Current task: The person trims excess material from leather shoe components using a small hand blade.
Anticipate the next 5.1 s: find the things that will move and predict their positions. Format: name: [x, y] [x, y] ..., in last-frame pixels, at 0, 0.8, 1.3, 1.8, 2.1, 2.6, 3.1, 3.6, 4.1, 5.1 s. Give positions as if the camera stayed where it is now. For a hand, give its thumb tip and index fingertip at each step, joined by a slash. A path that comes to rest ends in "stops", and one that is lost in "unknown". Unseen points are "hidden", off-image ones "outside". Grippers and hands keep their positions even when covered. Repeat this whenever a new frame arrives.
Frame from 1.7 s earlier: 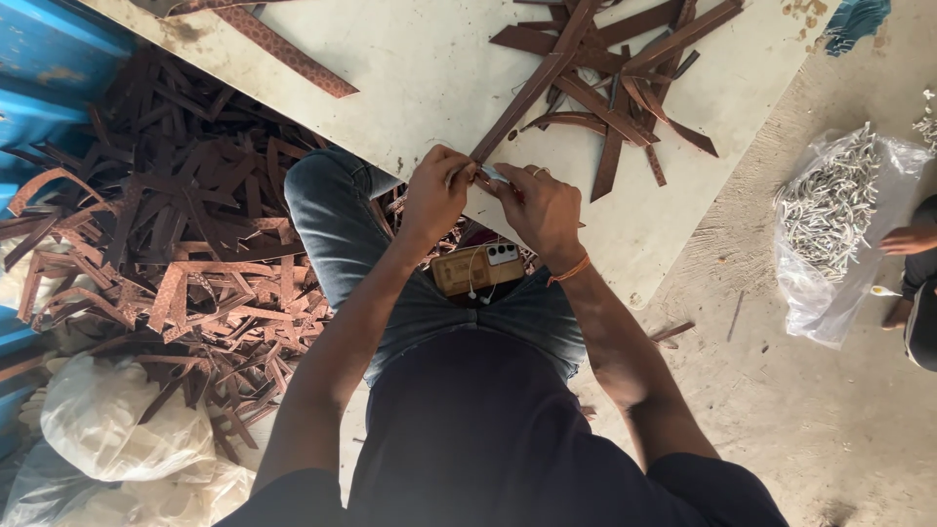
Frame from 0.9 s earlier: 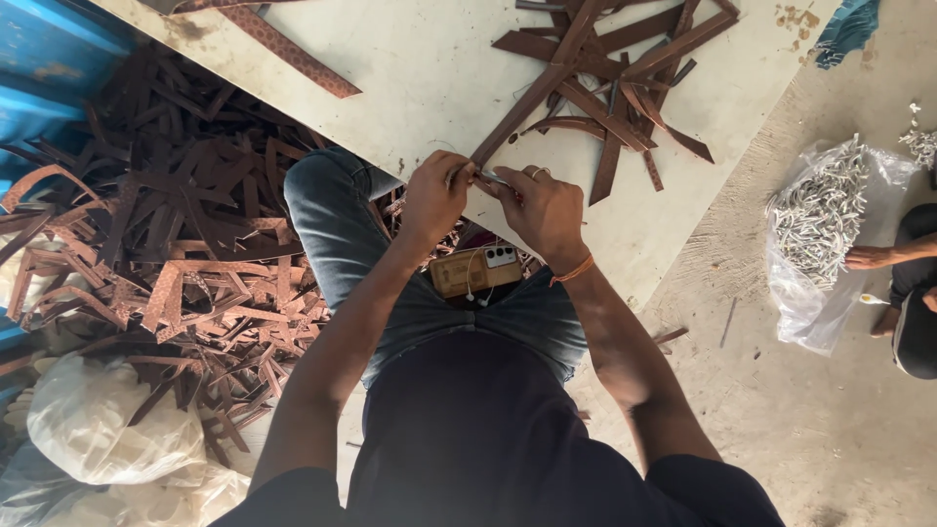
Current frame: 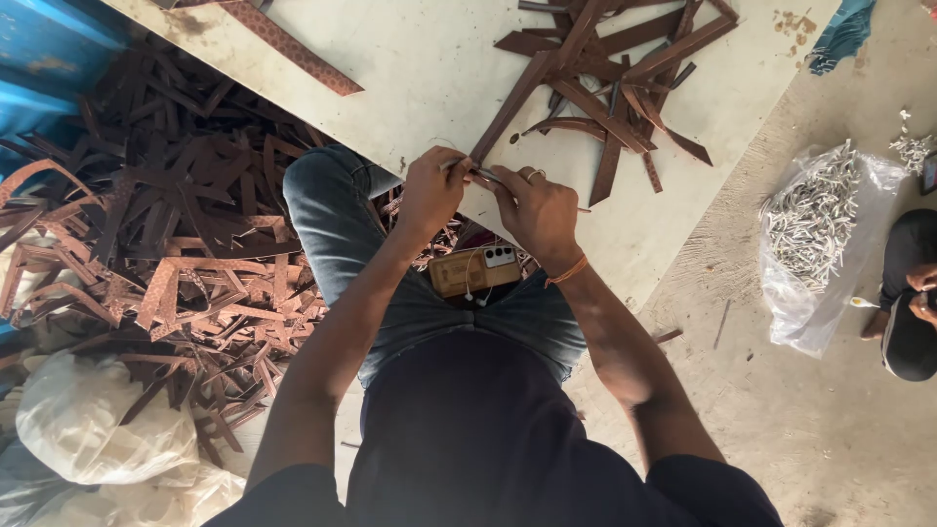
small metal snips with red handle: [489, 176] [487, 173] [492, 184] [479, 173] [483, 177] [484, 171] [481, 168] [480, 172] [510, 188] [479, 174]
left hand: [468, 159]/[468, 165] [467, 168]/[470, 164] [461, 169]/[458, 168] [459, 165]/[458, 166] [447, 160]/[451, 163] [442, 161]/[453, 162] [436, 157]/[447, 162] [438, 155]/[446, 162] [463, 168]/[456, 163] [450, 164]/[450, 167]
right hand: [498, 183]/[498, 167] [491, 177]/[493, 164] [490, 185]/[495, 171] [480, 179]/[484, 167] [485, 180]/[485, 165] [478, 173]/[484, 162] [474, 173]/[479, 162] [470, 181]/[478, 171] [484, 198]/[511, 175] [473, 176]/[476, 164]

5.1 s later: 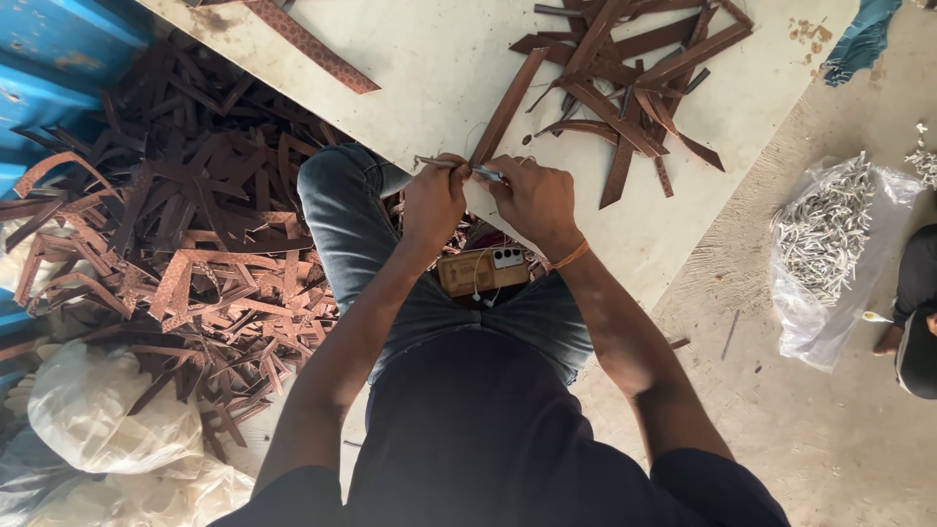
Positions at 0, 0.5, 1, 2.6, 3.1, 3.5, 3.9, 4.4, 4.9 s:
small metal snips with red handle: [492, 176] [492, 174] [488, 175] hidden [574, 159] [509, 213] [533, 180] [522, 196] [515, 186]
brown V-shaped leather strap: [495, 130] [495, 131] [494, 130] [254, 252] hidden hidden hidden hidden hidden
brown V-shaped leather strap: [597, 102] [597, 102] [597, 102] [597, 102] [549, 105] [480, 149] [489, 134] [505, 147] [508, 144]
left hand: [463, 165]/[462, 168] [458, 164]/[460, 168] [454, 166]/[458, 167] [405, 236]/[398, 213] [468, 238]/[468, 236] [479, 186]/[466, 168] [467, 194]/[482, 169] [486, 193]/[480, 177] [477, 172]/[477, 170]
right hand: [486, 178]/[489, 166] [487, 178]/[491, 168] [483, 180]/[487, 169] [418, 218]/[410, 158] [555, 163]/[568, 138] [498, 220]/[502, 191] [529, 187]/[532, 165] [499, 194]/[506, 182] [498, 192]/[517, 175]

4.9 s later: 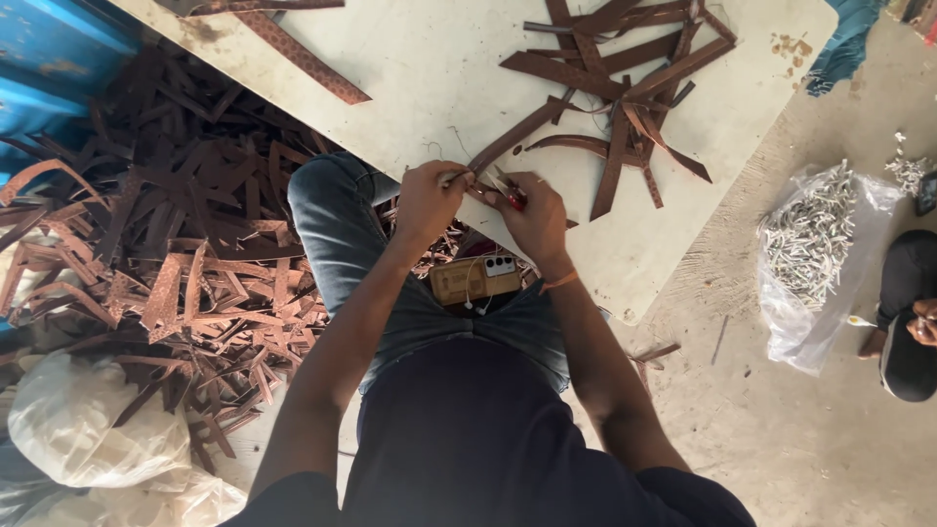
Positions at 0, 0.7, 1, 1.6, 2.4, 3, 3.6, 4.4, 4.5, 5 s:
small metal snips with red handle: [505, 189] [490, 190] [485, 186] [493, 189] [486, 187] [490, 189] [492, 193] [486, 191] stops
left hand: [468, 175]/[467, 173] [471, 179]/[466, 176] [472, 182]/[468, 177] [470, 183]/[467, 181] [475, 197]/[474, 185] [471, 186]/[468, 181] [464, 178]/[461, 175] [467, 181]/[464, 179] [466, 182]/[464, 178] [454, 171]/[452, 174]
right hand: [488, 194]/[507, 178] [495, 196]/[494, 181] stops

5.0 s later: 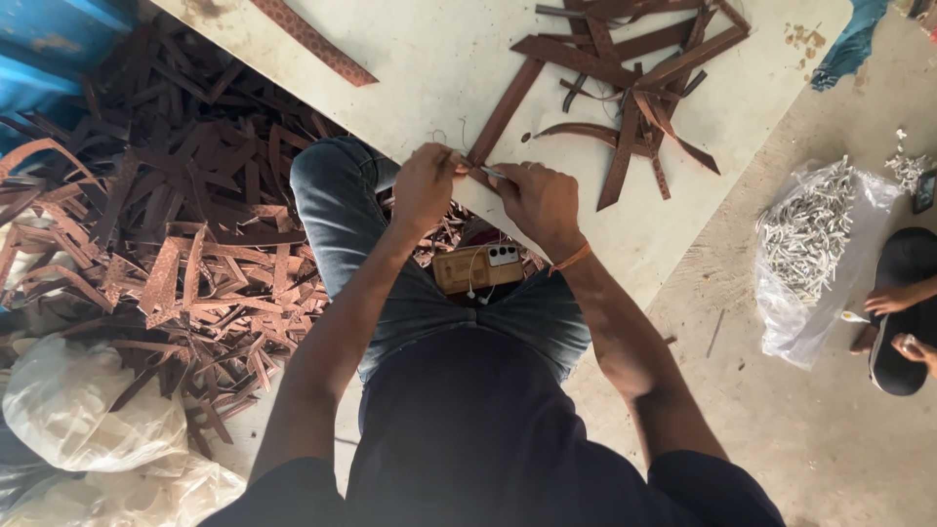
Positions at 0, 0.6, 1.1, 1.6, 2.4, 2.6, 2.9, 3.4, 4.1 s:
small metal snips with red handle: [492, 173] [489, 171] [486, 175] [486, 169] [489, 175] [491, 174] [498, 185] [515, 191] [538, 199]
brown V-shaped leather strap: [492, 130] [495, 129] [490, 131] [487, 130] [493, 133] [495, 134] [497, 133] [292, 262] hidden
brown V-shaped leather strap: [660, 122] [660, 122] [660, 122] [660, 122] [660, 122] [660, 122] [660, 122] [660, 122] [509, 136]
left hand: [457, 158]/[455, 161] [459, 160]/[459, 161] [462, 173]/[461, 163] [453, 170]/[453, 163] [443, 164]/[445, 161] [433, 151]/[436, 157] [386, 166]/[398, 167] [424, 207]/[434, 200] [457, 174]/[461, 171]
right hand: [493, 180]/[496, 168] [489, 178]/[495, 164] [482, 179]/[486, 168] [480, 179]/[490, 164] [483, 179]/[485, 169] [482, 183]/[490, 163] [485, 204]/[503, 172] [425, 233]/[417, 186] [529, 195]/[536, 181]

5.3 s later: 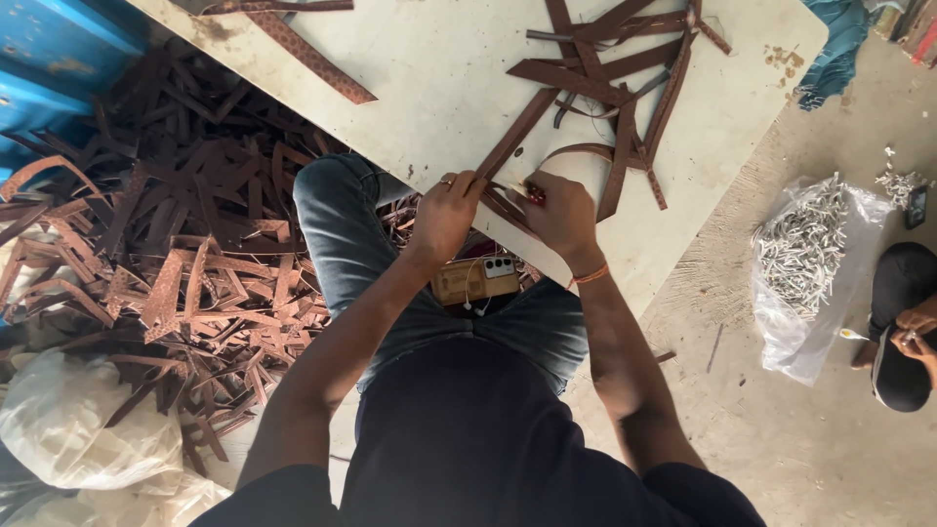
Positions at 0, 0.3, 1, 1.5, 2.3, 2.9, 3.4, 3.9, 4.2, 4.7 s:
small metal snips with red handle: [527, 192] [517, 192] [513, 201] [506, 200] [512, 198] [505, 197] [500, 193] [503, 193] [499, 189] [523, 200]
left hand: [465, 201]/[479, 180] [487, 201]/[487, 183] [478, 189]/[480, 187] [484, 181]/[481, 188] [478, 182]/[478, 184] [481, 182]/[480, 187] [480, 195]/[484, 187] [482, 193]/[484, 188] [480, 205]/[487, 189] [467, 186]/[474, 185]
right hand: [514, 196]/[527, 192] [498, 190]/[494, 193] [504, 208]/[516, 184] [505, 204]/[508, 190] [504, 200]/[509, 186] [504, 200]/[508, 185] [504, 195]/[506, 186] [503, 198]/[507, 185] [503, 194]/[503, 182] [503, 205]/[520, 192]

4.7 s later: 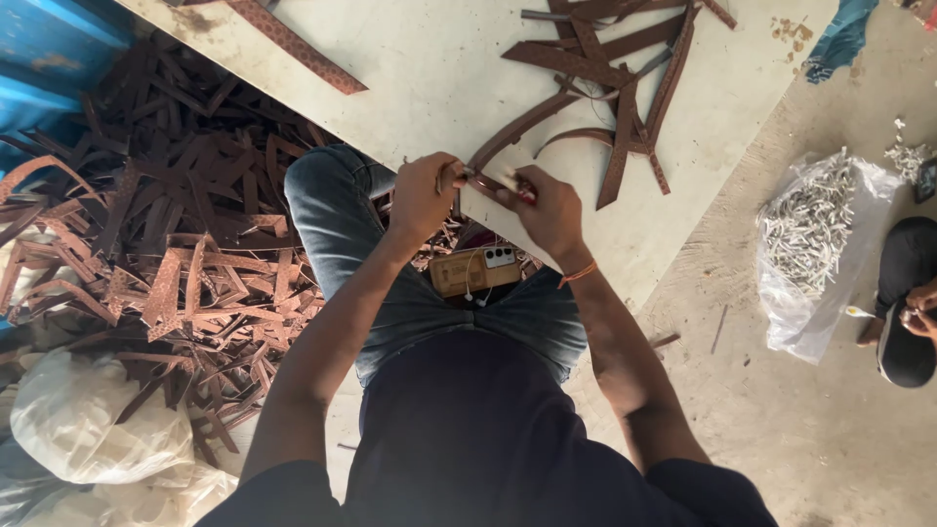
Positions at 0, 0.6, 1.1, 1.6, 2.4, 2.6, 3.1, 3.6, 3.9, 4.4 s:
small metal snips with red handle: [517, 186] [513, 187] [490, 177] [487, 177] [489, 178] [490, 173] [486, 172] stops
right hand: [496, 192]/[513, 177] [497, 191]/[516, 174] [489, 182]/[496, 169] [486, 182]/[495, 171] [485, 181]/[491, 173] [488, 179]/[493, 164] [488, 178]/[492, 163] [485, 175]/[492, 170] [486, 181]/[493, 165] [479, 176]/[489, 170]

